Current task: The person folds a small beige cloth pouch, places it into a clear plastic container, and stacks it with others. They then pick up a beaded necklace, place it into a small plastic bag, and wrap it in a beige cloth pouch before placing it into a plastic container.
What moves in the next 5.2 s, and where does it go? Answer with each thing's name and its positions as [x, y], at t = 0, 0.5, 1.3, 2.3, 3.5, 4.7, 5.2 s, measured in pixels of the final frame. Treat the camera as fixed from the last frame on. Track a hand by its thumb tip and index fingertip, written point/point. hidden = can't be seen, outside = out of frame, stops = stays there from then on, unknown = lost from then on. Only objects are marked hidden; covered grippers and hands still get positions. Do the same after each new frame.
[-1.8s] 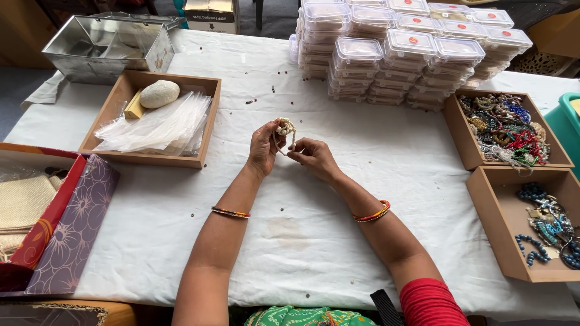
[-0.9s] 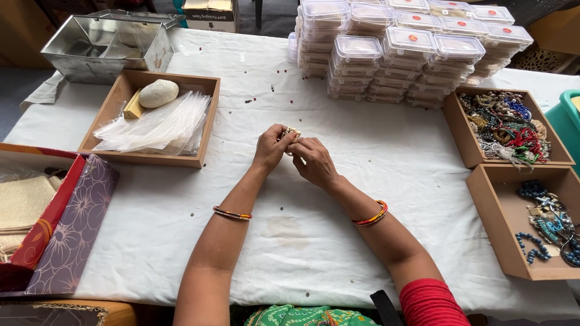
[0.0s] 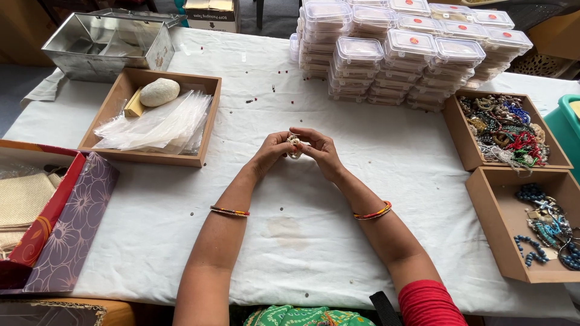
cream beaded necklace: [295, 146] [294, 144] [293, 141] [306, 141] [314, 131] [312, 134] [293, 142]
small clear plastic bag: hidden hidden hidden [114, 127] [290, 149] [282, 139] [281, 129]
left hand: [294, 147]/[300, 143] [296, 144]/[296, 143] [296, 146]/[290, 133] [151, 130]/[145, 132] [263, 144]/[270, 146] [292, 147]/[287, 149] [291, 145]/[287, 137]
right hand: [298, 144]/[293, 130] [300, 142]/[302, 135] [298, 141]/[291, 129] [308, 137]/[304, 127] [318, 130]/[316, 117] [314, 133]/[313, 118] [299, 146]/[290, 134]

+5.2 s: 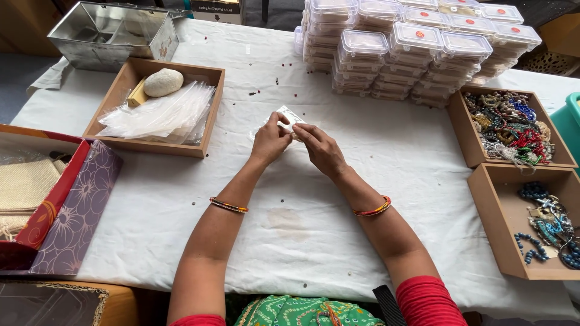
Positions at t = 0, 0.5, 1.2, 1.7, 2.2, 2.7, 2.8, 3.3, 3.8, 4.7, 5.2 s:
cream beaded necklace: [295, 133] [299, 132] [291, 149] [292, 143] [293, 146] [312, 170] [311, 154] [288, 139] [295, 140] [288, 141] [291, 135]
small clear plastic bag: [284, 120] [289, 125] [292, 135] [303, 128] [297, 142] [321, 145] [321, 132] [304, 123] [312, 122] [307, 131] [309, 119]
left hand: [294, 137]/[289, 129] [291, 132]/[291, 124] [278, 128]/[287, 124] [287, 147]/[301, 133] [287, 138]/[302, 127] [305, 155]/[309, 128] [305, 154]/[307, 141] [267, 108]/[285, 114] [295, 131]/[301, 129] [292, 128]/[299, 128] [277, 117]/[288, 121]
right hand: [302, 137]/[293, 125] [304, 134]/[298, 121] [296, 147]/[285, 143] [300, 140]/[289, 134] [291, 159]/[296, 145] [326, 123]/[330, 127] [337, 111]/[341, 114] [326, 116]/[326, 112] [326, 114]/[326, 107] [309, 137]/[311, 125] [321, 120]/[324, 121]

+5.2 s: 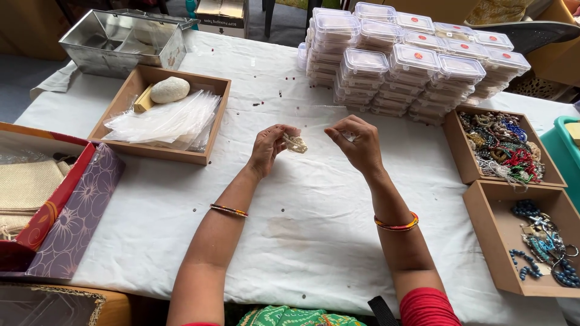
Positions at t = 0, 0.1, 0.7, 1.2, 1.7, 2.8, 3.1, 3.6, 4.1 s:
small clear plastic bag: [314, 129] [314, 129] [314, 127] [315, 126] [314, 129] [309, 120] [314, 133] [315, 141] [315, 140]
left hand: [283, 126]/[293, 130] [283, 127]/[292, 130] [294, 134]/[291, 131] [293, 130]/[288, 123] [293, 129]/[296, 131] [305, 144]/[295, 118] [294, 131]/[293, 128] [291, 135]/[294, 130] [290, 136]/[292, 131]
right hand: [326, 131]/[329, 131] [326, 133]/[329, 133] [332, 128]/[333, 131] [331, 129]/[332, 130] [326, 135]/[329, 130] [327, 132]/[330, 131] [330, 129]/[347, 110] [337, 135]/[338, 131] [344, 133]/[340, 133]

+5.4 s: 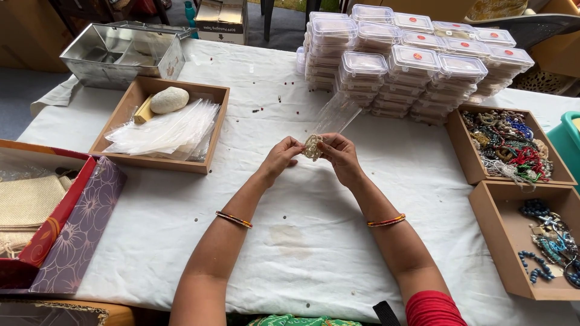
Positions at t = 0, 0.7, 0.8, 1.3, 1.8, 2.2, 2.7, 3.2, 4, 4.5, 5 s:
cream beaded necklace: [312, 148] [310, 161] [310, 162] [307, 165] [305, 164] [300, 160] [304, 155] [304, 158] [303, 164] stops
small clear plastic bag: [328, 125] [318, 137] [315, 139] [308, 143] [304, 154] [299, 155] [304, 153] [304, 158] [303, 163] stops
left hand: [301, 145]/[301, 150] [303, 149]/[301, 151] [305, 148]/[301, 152] [305, 151]/[300, 149] [300, 155]/[296, 150] [293, 151]/[293, 147] [301, 147]/[296, 149] [306, 162]/[299, 150] [300, 153]/[296, 151] stops
right hand: [322, 143]/[318, 138] [316, 146]/[311, 147] [314, 147]/[311, 149] [311, 151]/[307, 151] [313, 154]/[305, 151] [314, 166]/[301, 149] [310, 152]/[310, 159] [310, 154]/[310, 150] [315, 149]/[308, 152] [310, 154]/[309, 156] [310, 152]/[307, 152]

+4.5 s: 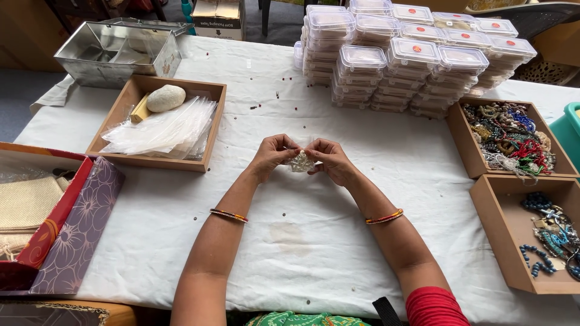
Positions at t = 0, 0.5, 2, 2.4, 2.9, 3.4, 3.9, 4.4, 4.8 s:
cream beaded necklace: [301, 161] [300, 159] [302, 152] [298, 155] [295, 152] [300, 163] [308, 155] [315, 148] [316, 156]
small clear plastic bag: [301, 160] [300, 158] [302, 152] [298, 155] [295, 152] [300, 163] [308, 155] [315, 148] [316, 156]
beige cloth pouch: [24, 204] [24, 204] [24, 204] [24, 204] [24, 204] [24, 204] [24, 204] [24, 204] outside
left hand: [300, 151]/[296, 149] [298, 149]/[294, 146] [304, 155]/[298, 149] [301, 141]/[295, 141] [290, 130]/[290, 137] [302, 143]/[297, 134] [314, 165]/[321, 139] [128, 104]/[106, 78] [13, 209]/outside
right hand: [309, 149]/[308, 152] [309, 148]/[306, 147] [306, 158]/[298, 138] [300, 154]/[298, 138] [305, 149]/[297, 139] [302, 151]/[293, 146] [307, 143]/[303, 144] [319, 140]/[314, 135] [320, 148]/[314, 144]

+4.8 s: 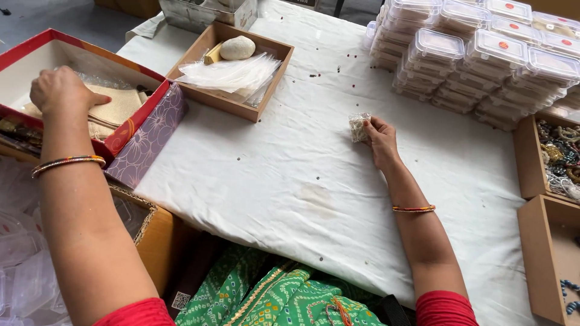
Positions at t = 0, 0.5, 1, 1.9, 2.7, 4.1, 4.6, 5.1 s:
cream beaded necklace: [359, 128] [359, 128] [358, 131] [359, 130] [368, 126] [343, 132] [352, 132] hidden
small clear plastic bag: [359, 128] [359, 128] [358, 131] [359, 130] [368, 126] [343, 132] [352, 132] hidden
beige cloth pouch: [101, 104] [121, 64] [274, 49] hidden [344, 30] [346, 111] stops
left hand: [110, 103]/[69, 95] [101, 44]/[88, 31] [250, 16]/[247, 4] unknown
right hand: [365, 120]/[360, 117] [366, 121]/[361, 117] [366, 123]/[358, 120] [366, 121]/[358, 119] [376, 119]/[373, 113] [355, 136]/[352, 132] [361, 136]/[357, 132] [356, 139]/[356, 134]

